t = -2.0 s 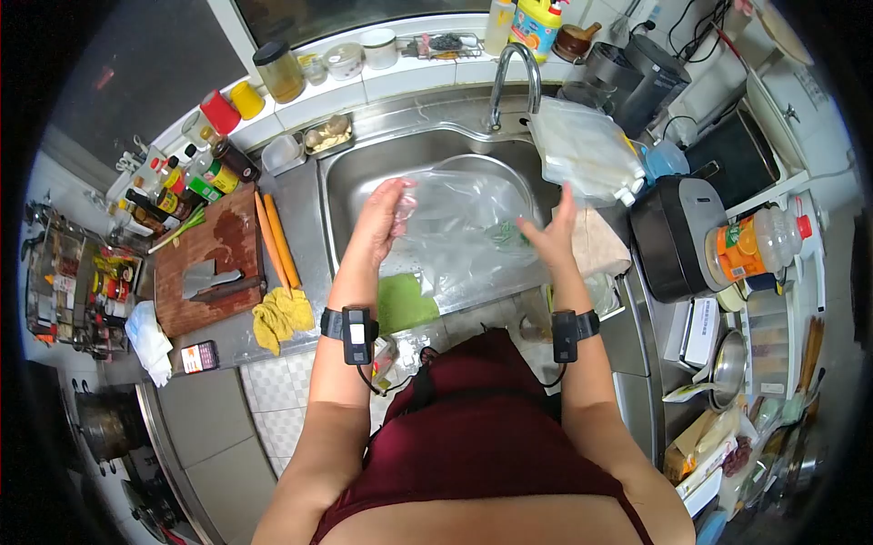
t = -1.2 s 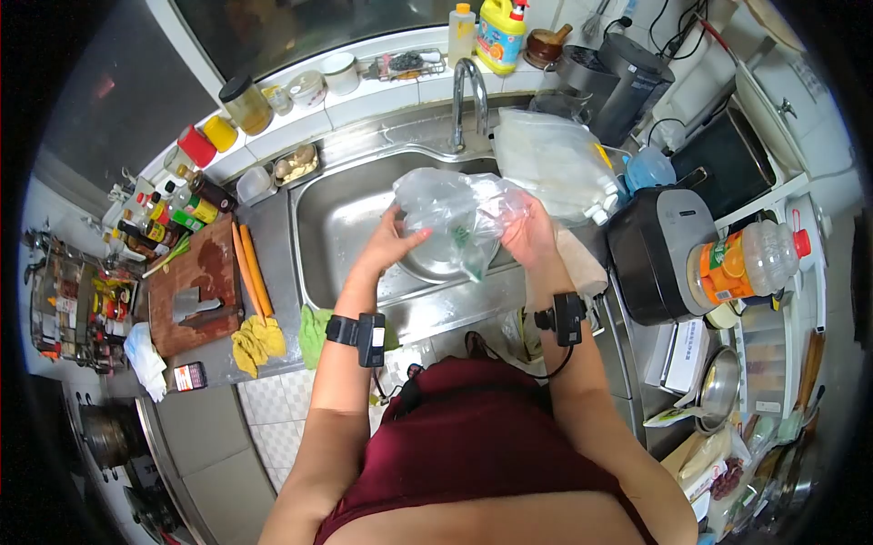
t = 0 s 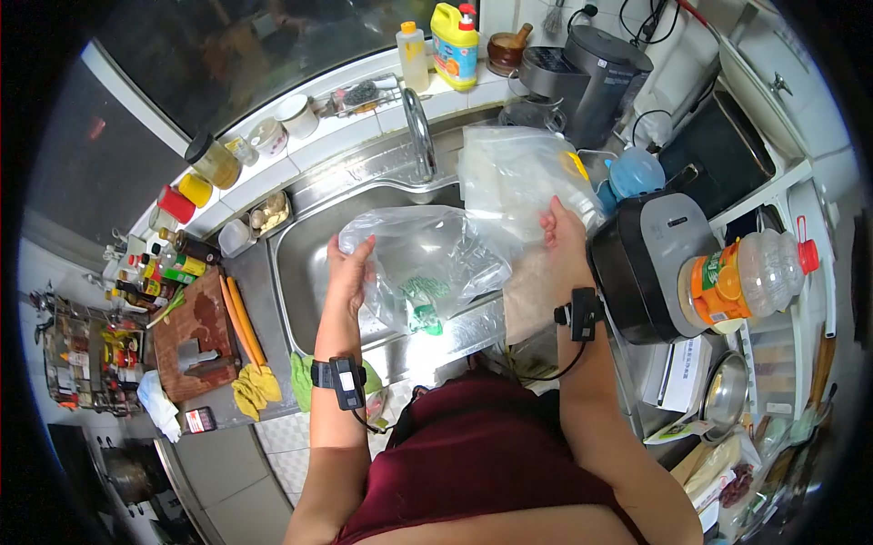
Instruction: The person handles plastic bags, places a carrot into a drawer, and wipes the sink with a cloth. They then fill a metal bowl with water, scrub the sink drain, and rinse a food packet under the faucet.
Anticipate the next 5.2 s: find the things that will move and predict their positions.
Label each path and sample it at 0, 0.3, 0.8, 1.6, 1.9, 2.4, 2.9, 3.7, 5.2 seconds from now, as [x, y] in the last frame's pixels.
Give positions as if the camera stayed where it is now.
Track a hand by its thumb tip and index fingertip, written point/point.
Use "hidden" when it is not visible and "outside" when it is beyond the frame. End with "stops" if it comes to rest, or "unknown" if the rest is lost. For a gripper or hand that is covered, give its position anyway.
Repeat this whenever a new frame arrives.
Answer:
clear plastic bag with green print: [423, 266] [419, 273] [391, 265] [344, 288] [341, 280] [345, 282] [336, 289] [340, 288] [357, 303]
clear spouted pouch with yellow handle: [522, 184] [523, 186] [515, 210] [425, 277] [417, 258] [408, 254] [400, 265] [397, 241] [392, 270]
left hand: [372, 237]/[357, 234] [359, 236]/[360, 234] [332, 241]/[333, 240] [312, 258]/[320, 243] [336, 274]/[343, 260] [341, 288]/[336, 284] [298, 283]/[307, 284] [305, 292]/[306, 293] [298, 310]/[299, 310]
right hand: [558, 196]/[551, 209] [570, 203]/[571, 199] [571, 256]/[567, 237] [498, 300]/[487, 301] [445, 288]/[453, 269] [417, 278]/[436, 256] [408, 294]/[411, 266] [406, 276]/[413, 245] [414, 286]/[411, 267]

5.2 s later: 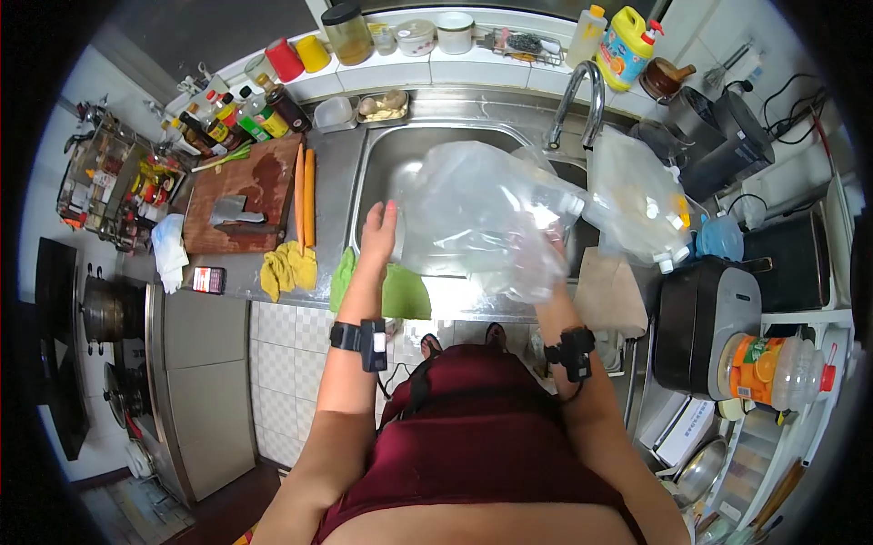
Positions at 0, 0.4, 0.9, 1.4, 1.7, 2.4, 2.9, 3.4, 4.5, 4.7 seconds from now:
clear plastic bag with green print: [464, 225] [458, 216] [461, 220] [468, 218] [457, 204] [493, 174] [488, 210] [496, 202] [601, 223] [597, 225]
clear spouted pouch with yellow handle: [502, 211] [494, 187] [498, 191] [494, 190] [471, 204] [501, 189] [508, 213] [521, 204] [605, 228] [601, 229]
left hand: [398, 204]/[389, 206] [364, 187]/[386, 185] [366, 178]/[386, 180] [445, 164]/[428, 139] [446, 122]/[442, 128] [489, 244]/[479, 236] [448, 175]/[453, 169] [485, 166]/[476, 130] [591, 185]/[587, 156] [587, 185]/[584, 156]
right hand: [534, 235]/[533, 216] [556, 225]/[559, 193] [571, 211]/[592, 178] [523, 222]/[556, 184] [498, 240]/[514, 196] [523, 221]/[550, 187] [518, 213]/[559, 207] [543, 231]/[538, 239] [628, 199]/[651, 183] [639, 199]/[646, 186]

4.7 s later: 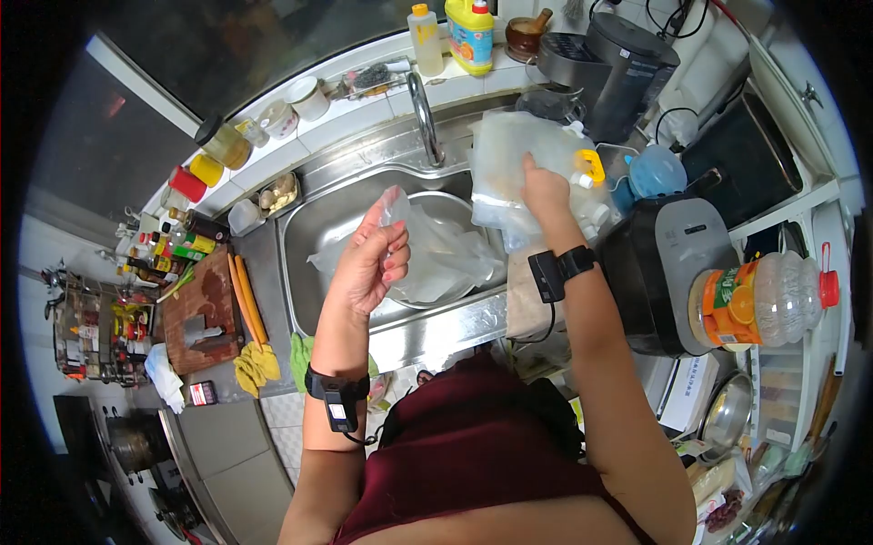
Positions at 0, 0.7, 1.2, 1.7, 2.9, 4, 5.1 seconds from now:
clear plastic bag with green print: [436, 256] [407, 267] [396, 272] [417, 272] [395, 251] [437, 257] [411, 264]
clear spouted pouch with yellow handle: [443, 259] [414, 271] hidden hidden hidden hidden hidden
clear spouted pouch: [529, 170] [529, 150] [410, 274] [426, 276] hidden hidden hidden
clear spouted pouch: hidden hidden [531, 185] [530, 173] [433, 236] [444, 260] hidden
yellowed spouted pouch with yellow handle: hidden hidden hidden hidden [527, 173] [535, 172] [506, 233]
left hand: [401, 227]/[401, 191] [361, 232]/[365, 200] [355, 236]/[367, 205] [375, 238]/[388, 207] [345, 219]/[352, 190] [389, 224]/[396, 197] [365, 216]/[373, 194]
right hand: [527, 182]/[532, 164] [570, 225]/[566, 201] [486, 280]/[474, 267] [522, 188]/[520, 173] [520, 248]/[505, 237] [520, 209]/[532, 181] [597, 266]/[594, 242]

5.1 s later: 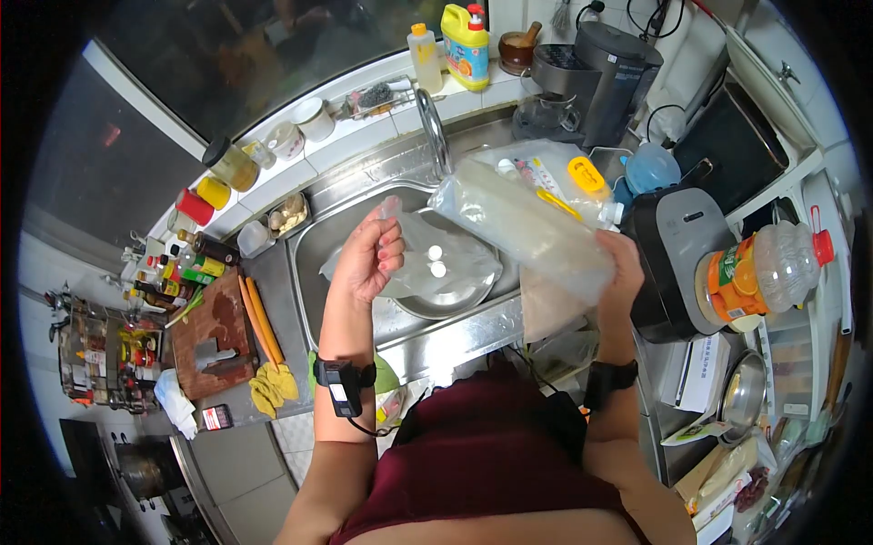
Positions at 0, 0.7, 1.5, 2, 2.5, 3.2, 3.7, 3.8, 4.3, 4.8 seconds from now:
clear plastic bag with green print: [436, 266] [410, 281] [412, 284] [420, 283] [426, 282] [436, 288] [429, 289] [432, 289] [413, 290] [357, 331]
yellowed spouted pouch with yellow handle: [525, 229] [511, 226] [483, 251] [496, 233] [504, 234] [496, 233] [494, 225] [494, 225] [453, 244] [435, 287]
left hand: [391, 222]/[396, 202] [371, 231]/[386, 211] [358, 240]/[368, 223] [363, 238]/[372, 229] [369, 238]/[378, 227] [383, 253]/[397, 243] [377, 258]/[383, 255] [379, 259]/[384, 258] [350, 278]/[362, 267] [323, 328]/[326, 320]
right hand: [608, 254]/[604, 233] [615, 244]/[615, 234] [580, 236]/[578, 229] [592, 227]/[597, 219] [594, 228]/[601, 220] [586, 215]/[588, 208] [584, 209]/[585, 202] [584, 206]/[585, 200] [537, 242]/[533, 214] [504, 284]/[494, 267]

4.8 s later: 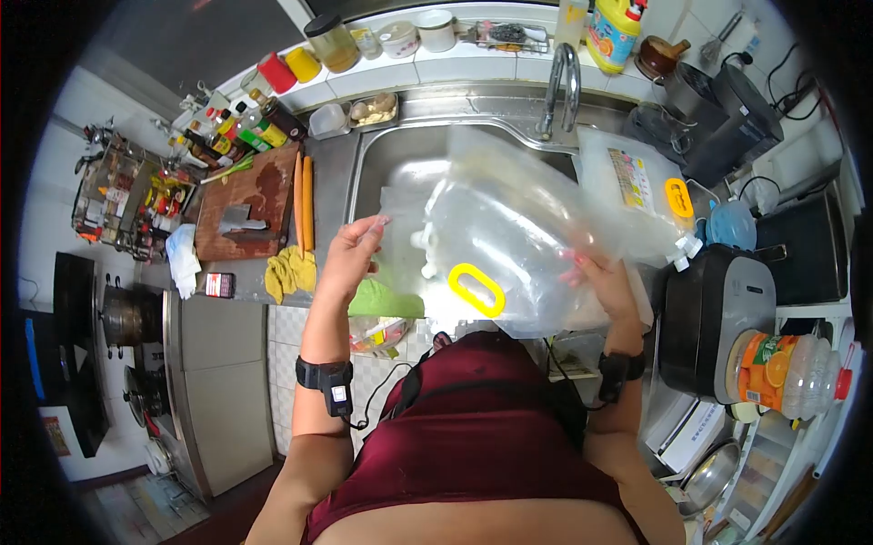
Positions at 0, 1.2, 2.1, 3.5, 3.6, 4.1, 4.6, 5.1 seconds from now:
clear plastic bag with green print: [416, 245] [427, 256] [453, 231] [503, 235] [500, 233] [491, 233] [442, 243] [432, 236]
yellowed spouted pouch with yellow handle: [516, 234] [492, 269] [459, 231] [508, 236] [506, 235] [495, 231] hidden hidden
large labelled pouches with yellow handles: [634, 191] [634, 191] [634, 191] [643, 183] [653, 171] [668, 211] [519, 292] [499, 319]
left hand: [382, 228]/[388, 222] [393, 227]/[408, 222] [421, 231]/[435, 223] [454, 204]/[468, 193] [450, 201]/[464, 191] [444, 195]/[459, 187] [433, 192]/[449, 183] [403, 188]/[421, 180]
right hand: [578, 262]/[574, 242] [540, 316]/[533, 300] [498, 245]/[479, 268] [648, 229]/[651, 203] [660, 229]/[666, 205] [721, 288]/[714, 272] [592, 305]/[571, 300] [564, 320]/[542, 314]

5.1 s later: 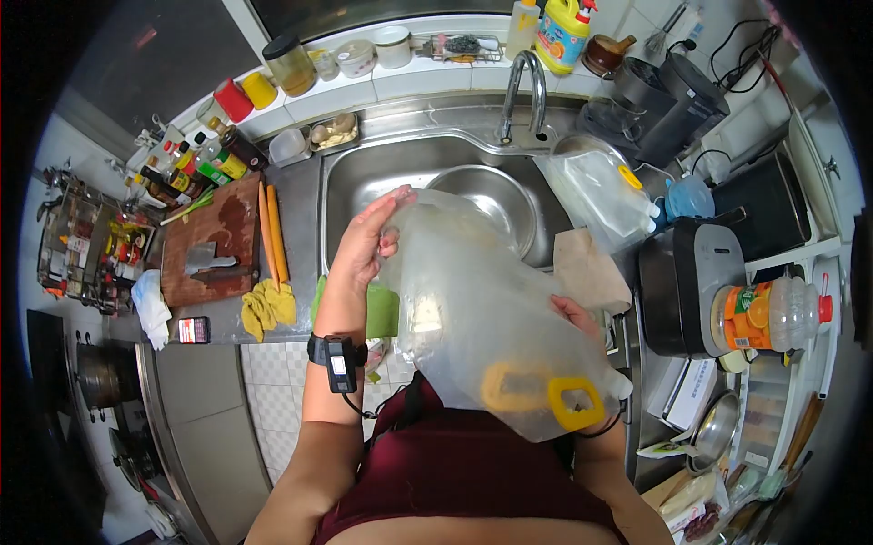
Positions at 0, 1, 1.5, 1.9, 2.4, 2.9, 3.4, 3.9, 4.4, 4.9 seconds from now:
clear plastic bag with green print: [426, 245] [446, 237] [473, 227] [498, 229] [500, 224] [486, 227] [454, 223] [470, 225] [471, 222] [479, 215]
large labelled pouches with yellow handles: [491, 320] [491, 251] [473, 231] [495, 233] [495, 229] [484, 232] hidden hidden hidden hidden
small spouted pouch with yellow handle: [604, 193] [604, 193] [604, 193] [604, 193] [612, 195] [576, 218] [516, 275] [488, 232] [486, 227] [488, 216]
left hand: [393, 201]/[408, 192] [450, 240]/[461, 238] [433, 223]/[444, 220] [460, 206]/[468, 202] [455, 203]/[463, 198] [446, 200]/[457, 195] [442, 197]/[452, 189] [461, 219]/[469, 211] [452, 208]/[463, 202] [452, 199]/[462, 192]
right hand: [559, 307]/[537, 306] [519, 274]/[505, 270] [498, 240]/[476, 266] [591, 219]/[569, 227] [625, 233]/[619, 227] [617, 268]/[613, 261] [579, 293]/[570, 281] [483, 253]/[471, 261] [503, 244]/[496, 269] [586, 205]/[576, 207]

